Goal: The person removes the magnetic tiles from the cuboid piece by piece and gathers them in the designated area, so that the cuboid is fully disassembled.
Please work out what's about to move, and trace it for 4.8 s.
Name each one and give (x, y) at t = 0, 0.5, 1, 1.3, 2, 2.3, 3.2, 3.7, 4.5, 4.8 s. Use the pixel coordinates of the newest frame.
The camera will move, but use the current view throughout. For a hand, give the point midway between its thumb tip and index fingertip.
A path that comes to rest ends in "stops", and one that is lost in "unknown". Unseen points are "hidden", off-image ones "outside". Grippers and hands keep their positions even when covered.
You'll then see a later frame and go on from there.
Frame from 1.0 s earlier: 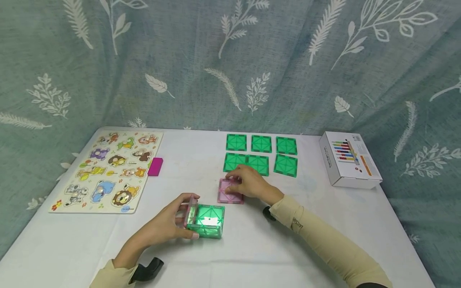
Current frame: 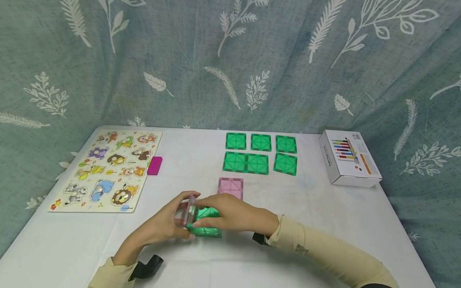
green square magnetic tile: (204, 230) (201, 229) (201, 229) (202, 230) (204, 237) (210, 235) (258, 195) (260, 186) stops
right hand: (186, 216) (187, 235) (189, 234) (190, 234) (190, 240) (196, 239) (246, 198) (247, 184) (245, 192) (246, 193)

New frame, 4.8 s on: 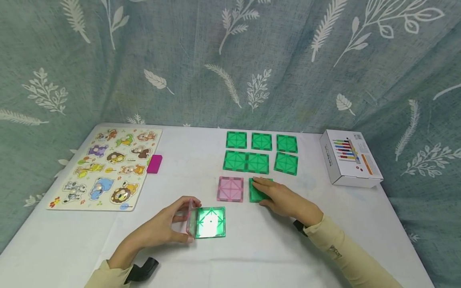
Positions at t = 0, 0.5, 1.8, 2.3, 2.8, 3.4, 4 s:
green square magnetic tile: (210, 222) (210, 222) (232, 228) (259, 219) (298, 192) (293, 190) (294, 191)
pink square magnetic tile: (192, 219) (190, 219) (200, 225) (204, 225) (224, 226) (227, 226) (227, 225)
left hand: (189, 221) (188, 220) (195, 224) (198, 226) (215, 228) (220, 226) (220, 226)
right hand: (247, 193) (216, 214) (218, 225) (248, 215) (287, 190) (281, 190) (281, 191)

